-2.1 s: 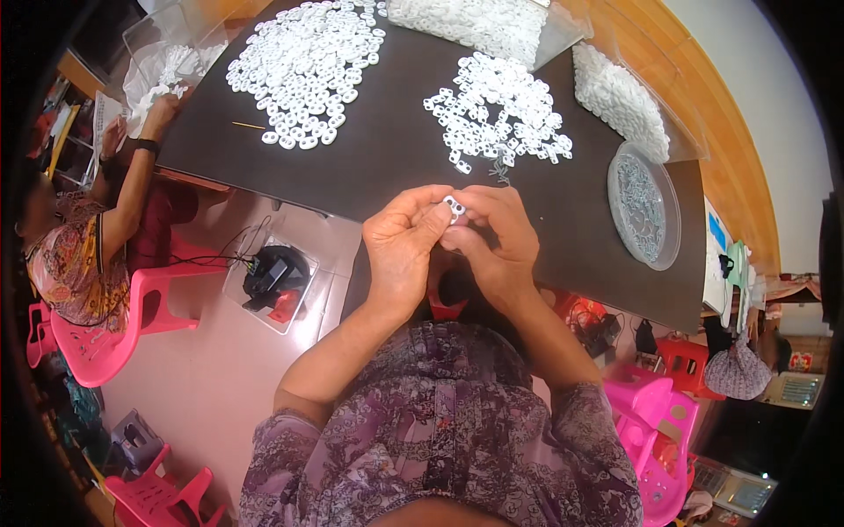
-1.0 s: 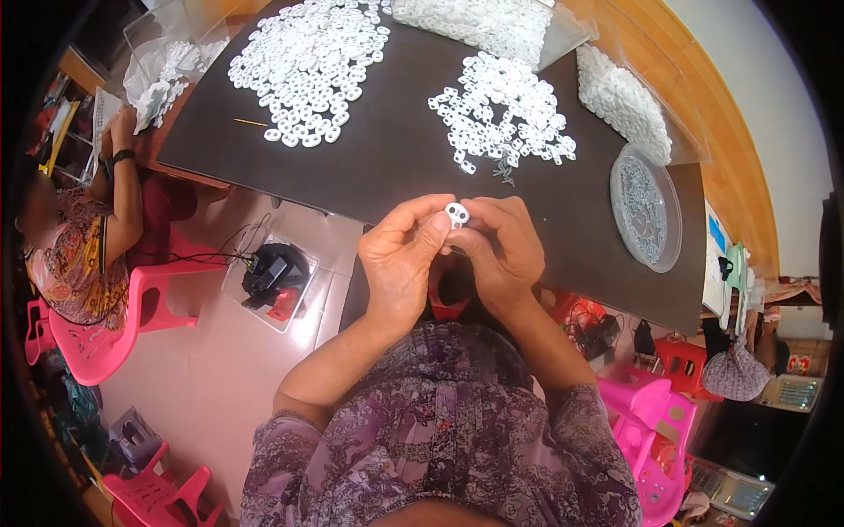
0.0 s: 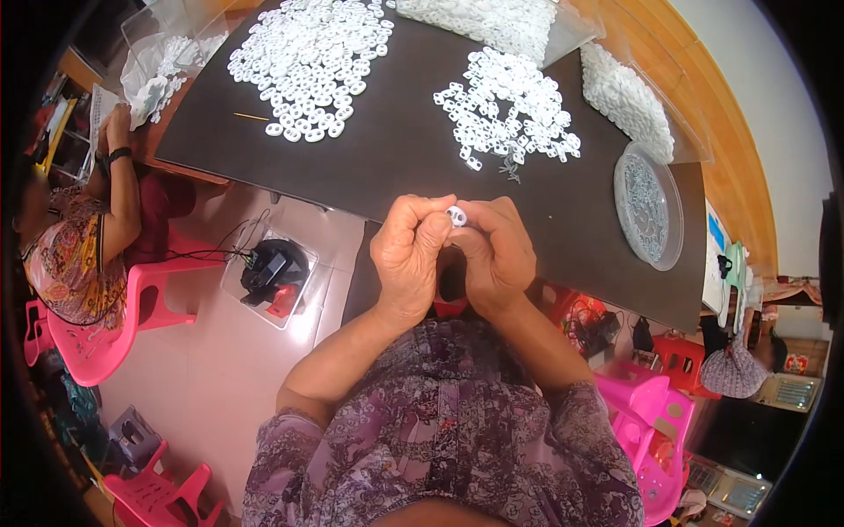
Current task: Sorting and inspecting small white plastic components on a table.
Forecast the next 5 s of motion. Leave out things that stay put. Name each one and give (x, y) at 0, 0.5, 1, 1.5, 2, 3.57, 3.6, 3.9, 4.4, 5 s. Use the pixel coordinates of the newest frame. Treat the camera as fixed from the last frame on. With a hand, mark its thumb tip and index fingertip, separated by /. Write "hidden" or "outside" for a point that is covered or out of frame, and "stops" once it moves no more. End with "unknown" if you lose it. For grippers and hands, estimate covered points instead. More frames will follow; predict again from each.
white two-hole cord lock: (456, 216) (450, 221) (458, 220) (582, 171) (660, 90) hidden hidden hidden hidden hidden
small white plastic insert: (473, 163) (473, 163) (473, 163) (473, 163) (473, 163) hidden hidden hidden hidden (476, 209)
small metal spring: hidden hidden hidden hidden hidden (521, 218) (521, 218) (517, 217) (511, 207) (483, 211)
left hand: (445, 216)/(451, 204) (437, 218)/(441, 211) (446, 215)/(451, 211) (450, 173)/(463, 166) (453, 175)/(455, 172) (459, 175)/(470, 168) (461, 178)/(472, 171) (468, 190)/(472, 184) (487, 201)/(486, 190) (485, 210)/(481, 198)
right hand: (449, 226)/(464, 208) (446, 228)/(459, 211) (458, 225)/(465, 215) (582, 178)/(588, 171) (662, 90)/(663, 88) (530, 224)/(530, 224) (530, 224)/(530, 224) (526, 222)/(526, 222) (520, 216)/(518, 214) (491, 220)/(489, 215)

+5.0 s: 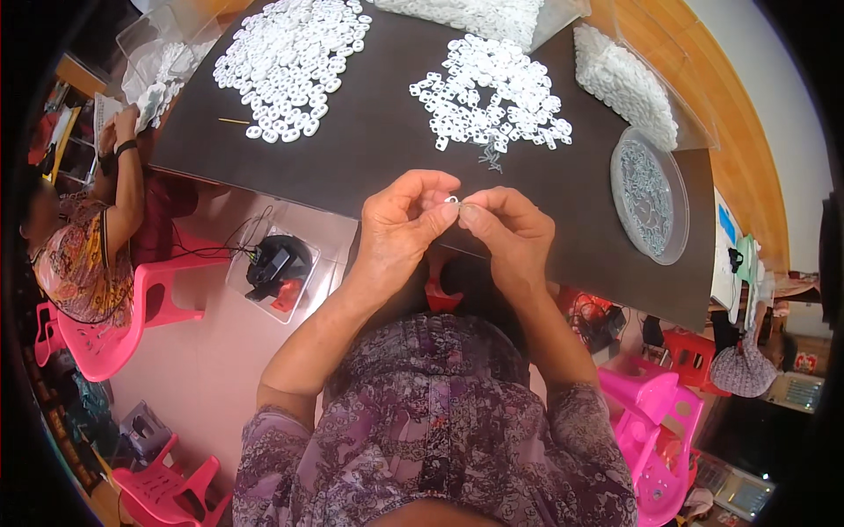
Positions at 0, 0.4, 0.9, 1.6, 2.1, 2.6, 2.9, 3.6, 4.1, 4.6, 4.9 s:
small white plastic insert: (451, 202) (432, 200) (427, 208) (432, 207) (431, 176) (436, 179) (435, 177) (433, 173) (416, 216) (391, 205) (392, 184)
small metal spring: (460, 203) (445, 203) (437, 210) (440, 191) (442, 177) (448, 179) (447, 177) (445, 171) (427, 218) (399, 203) (399, 182)
white oval cord lock shell: hidden hidden hidden hidden hidden hidden hidden (473, 101) (396, 156) (406, 161) (411, 177)
left hand: (458, 203)/(456, 190) (433, 200)/(438, 191) (429, 213)/(431, 204) (429, 213)/(437, 202) (434, 180)/(440, 166) (436, 180)/(442, 169) unknown
right hand: (468, 212)/(466, 207) (455, 213)/(454, 206) (446, 218)/(444, 212) (448, 209)/(444, 215) (499, 142)/(496, 139) (471, 81)/(470, 76) (472, 86)/(474, 81) (484, 104)/(482, 97) (420, 151)/(409, 138) (411, 166)/(414, 156) (420, 180)/(426, 170)

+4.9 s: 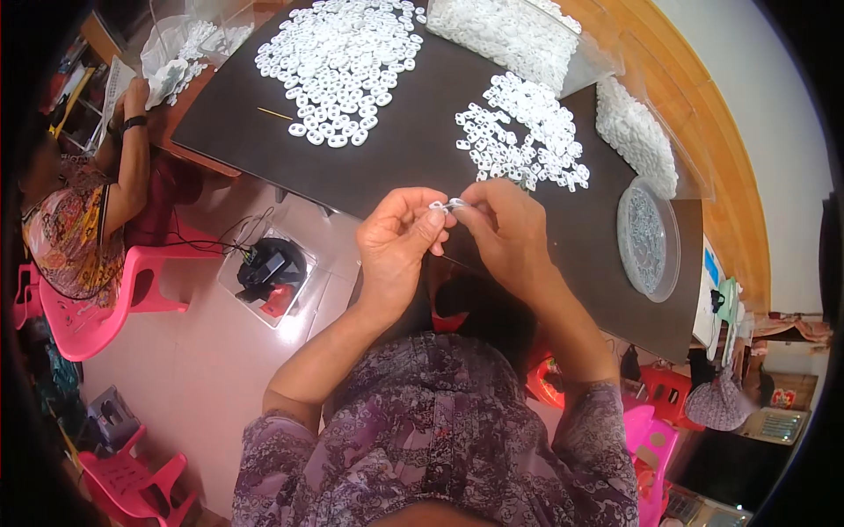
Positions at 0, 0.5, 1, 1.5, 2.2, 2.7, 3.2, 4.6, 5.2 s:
small white plastic insert: (437, 207) (456, 212) (456, 223) (452, 227) (457, 229) (460, 230) hidden hidden hidden
small metal spring: (446, 207) (457, 214) (468, 221) (461, 223) hidden hidden hidden hidden hidden
white oval cord lock shell: (456, 203) (471, 214) (481, 213) (473, 216) (473, 222) (469, 226) (467, 230) (466, 235) (468, 240)
left hand: (438, 211)/(441, 200) (457, 216)/(461, 204) (460, 229)/(463, 213) (457, 230)/(461, 217) (459, 236)/(460, 210) (462, 236)/(464, 210) (456, 234)/(457, 209) (451, 225)/(458, 220) (456, 239)/(464, 223)
right hand: (463, 208)/(470, 199) (479, 219)/(477, 207) (488, 217)/(486, 201) (482, 223)/(481, 205) (483, 227)/(480, 213) (481, 228)/(476, 216) (477, 233)/(473, 223) (467, 245)/(470, 219) (465, 254)/(478, 229)

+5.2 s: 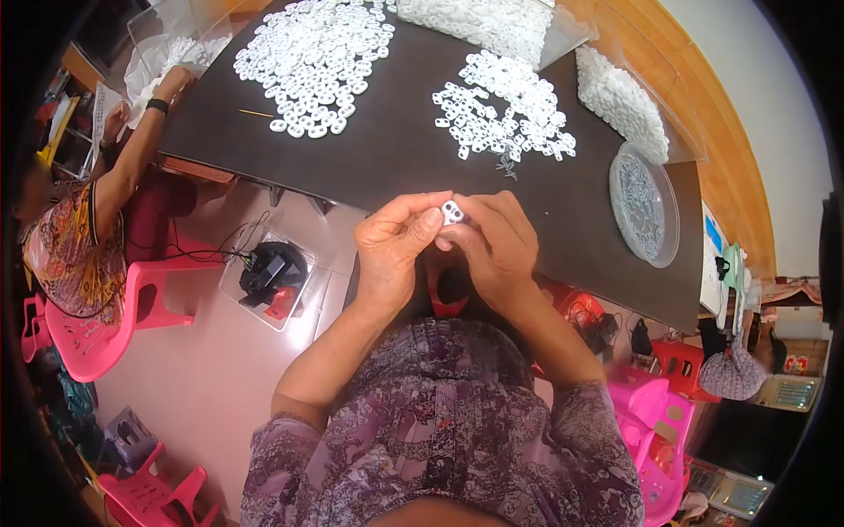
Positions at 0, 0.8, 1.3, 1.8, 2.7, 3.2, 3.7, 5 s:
white oval cord lock shell: (452, 212) (444, 215) (443, 214) (450, 214) (661, 78) hidden hidden hidden
left hand: (439, 212)/(447, 197) (430, 213)/(438, 202) (425, 210)/(434, 206) (439, 208)/(445, 204) (446, 157)/(443, 154) (461, 156)/(457, 153) (468, 171)/(480, 164) (470, 161)/(464, 155)
right hand: (451, 227)/(461, 200) (440, 226)/(452, 201) (438, 222)/(451, 202) (452, 220)/(459, 202) (667, 76)/(668, 76) (564, 95)/(557, 84) (558, 143)/(543, 134) (523, 186)/(523, 177)

